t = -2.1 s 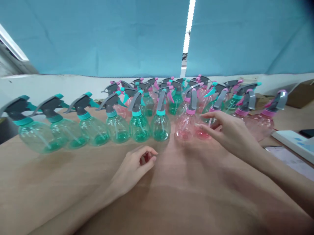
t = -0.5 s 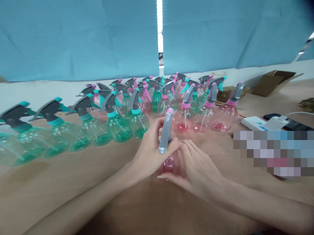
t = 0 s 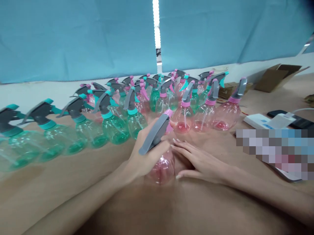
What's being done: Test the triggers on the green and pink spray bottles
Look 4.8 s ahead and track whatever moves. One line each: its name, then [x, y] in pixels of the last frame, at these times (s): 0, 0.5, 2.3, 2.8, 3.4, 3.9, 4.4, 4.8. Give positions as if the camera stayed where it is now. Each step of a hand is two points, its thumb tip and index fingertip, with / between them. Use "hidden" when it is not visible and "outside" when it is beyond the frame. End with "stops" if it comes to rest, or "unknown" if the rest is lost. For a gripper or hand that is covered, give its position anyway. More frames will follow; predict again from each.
pink spray bottle with grey head: [159, 149] [154, 144] stops
right hand: [177, 179]/[171, 148] [176, 173]/[168, 145] [179, 166]/[172, 148] stops

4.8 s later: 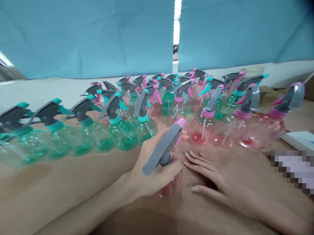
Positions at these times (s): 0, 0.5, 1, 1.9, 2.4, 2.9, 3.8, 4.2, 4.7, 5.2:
left hand: [175, 159]/[182, 145] [177, 158]/[171, 153] unknown

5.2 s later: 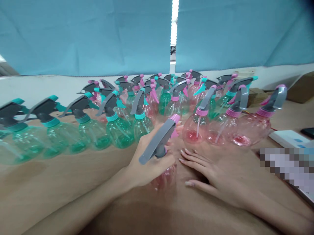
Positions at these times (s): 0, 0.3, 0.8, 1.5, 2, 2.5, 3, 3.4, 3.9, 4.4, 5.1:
left hand: [171, 152]/[179, 132] [173, 153]/[178, 133] [172, 152]/[180, 128] [171, 152]/[178, 142] [168, 154]/[172, 150] [169, 153]/[174, 149] [173, 151]/[179, 136] [172, 152]/[179, 137] [172, 151]/[178, 139] unknown

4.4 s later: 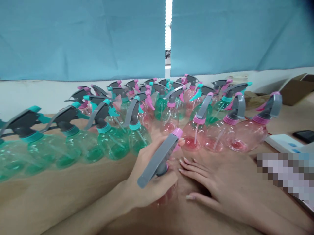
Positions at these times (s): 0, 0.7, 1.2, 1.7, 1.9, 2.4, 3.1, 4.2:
pink spray bottle with grey head: [163, 172] [162, 171] [162, 169] [162, 167] [161, 166] [165, 174] [168, 136] [164, 132]
right hand: [189, 197]/[180, 169] [188, 197]/[180, 170] [188, 196]/[180, 170] [189, 197]/[179, 170] [187, 201]/[178, 169] [154, 211]/[160, 173] [160, 146]/[169, 126] [165, 147]/[177, 119]

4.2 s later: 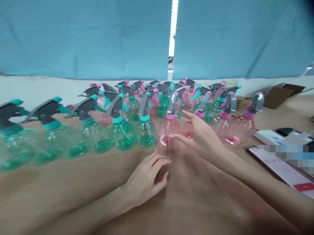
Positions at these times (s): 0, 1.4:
pink spray bottle with grey head: [197, 119] [195, 129]
left hand: [164, 173]/[171, 165] [184, 153]/[186, 142]
right hand: [172, 134]/[182, 113] [190, 132]/[198, 126]

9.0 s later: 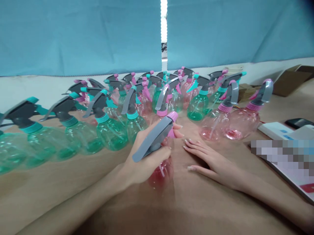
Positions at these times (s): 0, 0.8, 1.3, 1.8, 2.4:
left hand: [167, 150]/[184, 133] [169, 150]/[178, 144] [175, 150]/[186, 126] [176, 148]/[187, 133] [173, 148]/[185, 130]

